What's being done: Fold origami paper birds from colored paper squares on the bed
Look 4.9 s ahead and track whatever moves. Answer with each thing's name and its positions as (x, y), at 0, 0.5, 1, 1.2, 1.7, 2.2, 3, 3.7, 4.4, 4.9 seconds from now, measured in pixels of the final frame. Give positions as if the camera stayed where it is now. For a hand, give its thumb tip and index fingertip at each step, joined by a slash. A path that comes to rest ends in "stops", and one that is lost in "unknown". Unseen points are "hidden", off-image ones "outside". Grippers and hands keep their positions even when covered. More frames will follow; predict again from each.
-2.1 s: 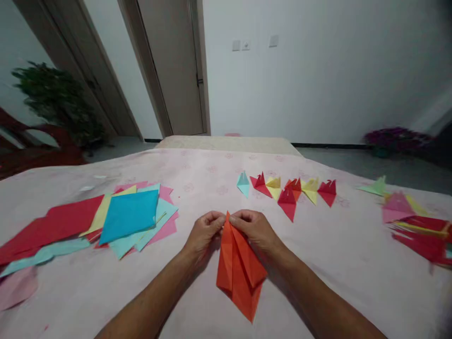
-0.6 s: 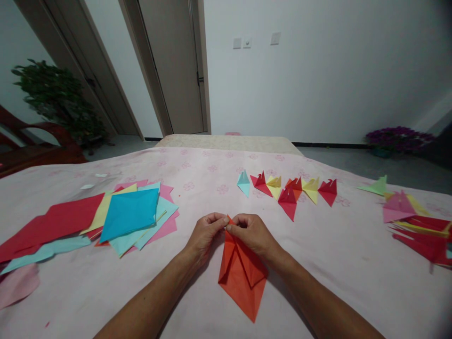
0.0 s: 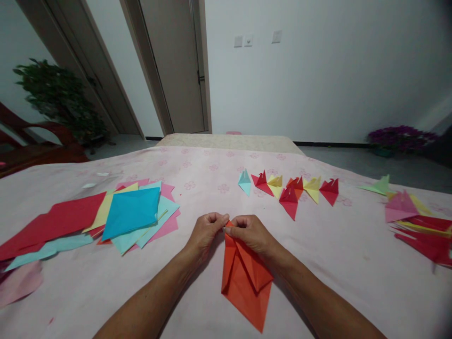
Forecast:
orange folded origami paper: (246, 275) (241, 265) (238, 267) (239, 268) (239, 270) (240, 273) (229, 221) (232, 233) (238, 239) (233, 241)
left hand: (231, 215)/(224, 227) (239, 224)/(230, 229) (240, 227)/(234, 231) (240, 227)/(233, 232) (237, 228)/(232, 235) (239, 231)/(234, 237) (217, 214)/(197, 199) (214, 223)/(216, 209) (235, 258)/(231, 230) (219, 232)/(220, 217)
right hand: (225, 229)/(234, 237) (232, 218)/(237, 225) (232, 218)/(235, 224) (231, 218)/(234, 224) (231, 218)/(233, 223) (234, 212)/(233, 217) (242, 217)/(237, 207) (248, 225)/(245, 203) (246, 222)/(242, 206) (241, 226)/(230, 218)

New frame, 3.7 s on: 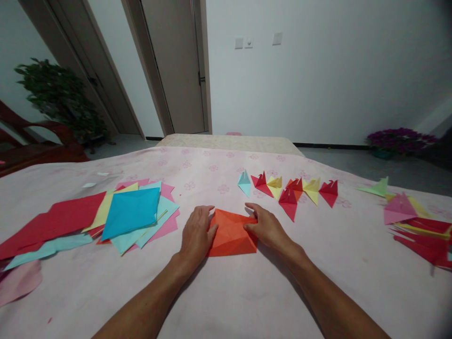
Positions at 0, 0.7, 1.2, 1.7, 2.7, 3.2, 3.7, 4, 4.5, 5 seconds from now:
orange folded origami paper: (232, 234) (238, 240) (232, 242) (231, 244) (229, 243) (229, 244) (230, 243) (228, 242) (229, 238) (231, 238)
left hand: (214, 224)/(216, 209) (234, 259)/(230, 230) (219, 233)/(219, 217) (217, 227)/(216, 212) (217, 223)/(218, 208) (199, 228)/(207, 231) (214, 232)/(214, 234) (214, 230)/(212, 230) (215, 226)/(217, 224) (220, 237)/(226, 227)
right hand: (247, 226)/(245, 204) (246, 222)/(242, 207) (241, 226)/(230, 218) (247, 237)/(228, 225) (238, 231)/(244, 240) (234, 228)/(227, 223) (230, 235)/(225, 225) (229, 235)/(226, 227) (229, 237)/(225, 227) (232, 237)/(228, 235)

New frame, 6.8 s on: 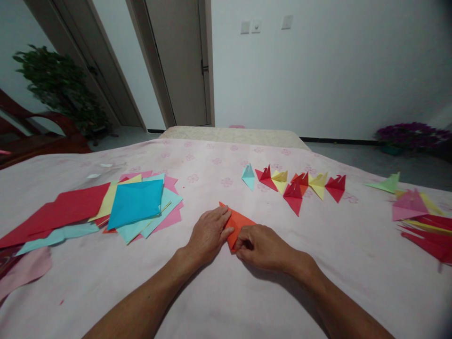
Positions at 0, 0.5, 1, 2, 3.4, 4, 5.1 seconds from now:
left hand: (232, 229)/(232, 212) (236, 235)/(234, 213) (232, 233)/(231, 223) (223, 225)/(223, 209) (229, 219)/(229, 202) (218, 208)/(221, 211) (238, 241)/(240, 223)
right hand: (244, 250)/(239, 257) (248, 212)/(239, 209) (237, 221)/(231, 215) (235, 225)/(230, 212) (257, 222)/(249, 221) (250, 223)/(249, 200) (254, 220)/(249, 214)

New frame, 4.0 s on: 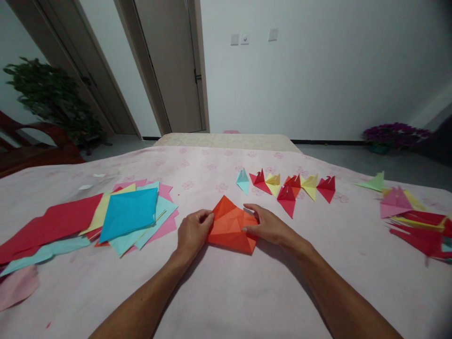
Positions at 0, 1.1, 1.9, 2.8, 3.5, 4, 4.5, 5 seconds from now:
orange folded origami paper: (230, 228) (240, 236) (232, 243) (229, 242) (236, 244) (238, 243) stops
left hand: (213, 214)/(216, 217) (233, 247)/(235, 228) (219, 226)/(220, 215) (220, 224)/(219, 209) (221, 225)/(229, 214) (226, 230)/(231, 216) (231, 241)/(236, 222) (230, 237)/(235, 222)
right hand: (245, 228)/(243, 204) (249, 224)/(243, 218) (248, 237)/(227, 225) (238, 236)/(243, 248) (253, 237)/(239, 218) (260, 235)/(246, 235) (253, 222)/(240, 221) (255, 224)/(249, 229)

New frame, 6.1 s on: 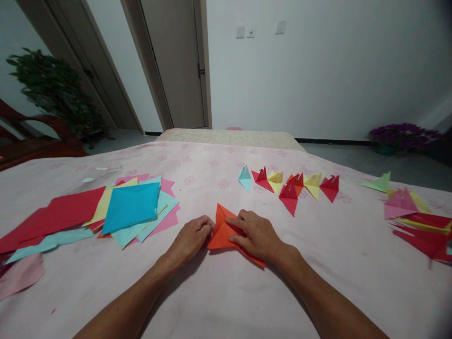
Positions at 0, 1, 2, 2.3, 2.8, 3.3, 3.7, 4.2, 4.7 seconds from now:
orange folded origami paper: (229, 234) (235, 241) (236, 241) (237, 242) (238, 241) (242, 242) (244, 237) (234, 218) (238, 224)
left hand: (211, 227)/(212, 235) (225, 235)/(228, 234) (227, 240)/(231, 242) (230, 237)/(231, 216) (229, 219)/(227, 201) (230, 224)/(233, 207) (233, 227)/(234, 214) (221, 209)/(221, 215) (224, 216)/(227, 212)
right hand: (231, 239)/(226, 222) (237, 246)/(233, 247) (242, 237)/(238, 237) (240, 237)/(239, 240) (244, 237)/(237, 236) (254, 230)/(243, 218) (255, 226)/(242, 219) (254, 215)/(256, 196) unknown

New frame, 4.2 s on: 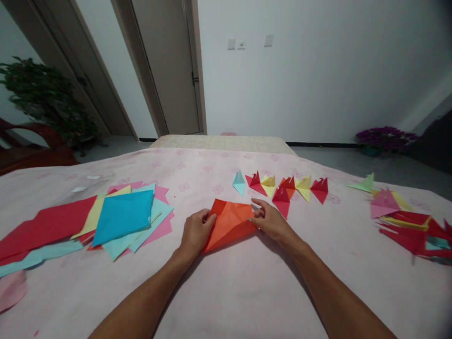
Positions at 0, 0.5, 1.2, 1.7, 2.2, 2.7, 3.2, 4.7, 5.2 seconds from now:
orange folded origami paper: (229, 223) (232, 229) (232, 235) (229, 241) (230, 243) (231, 242) (235, 243) (226, 237) (228, 240)
left hand: (215, 215)/(216, 221) (218, 222)/(222, 217) (222, 228)/(225, 218) (219, 224)/(220, 213) (216, 220)/(222, 210) (216, 222)/(223, 214) (230, 243)/(232, 219) (219, 229)/(210, 237) (221, 237)/(222, 233)

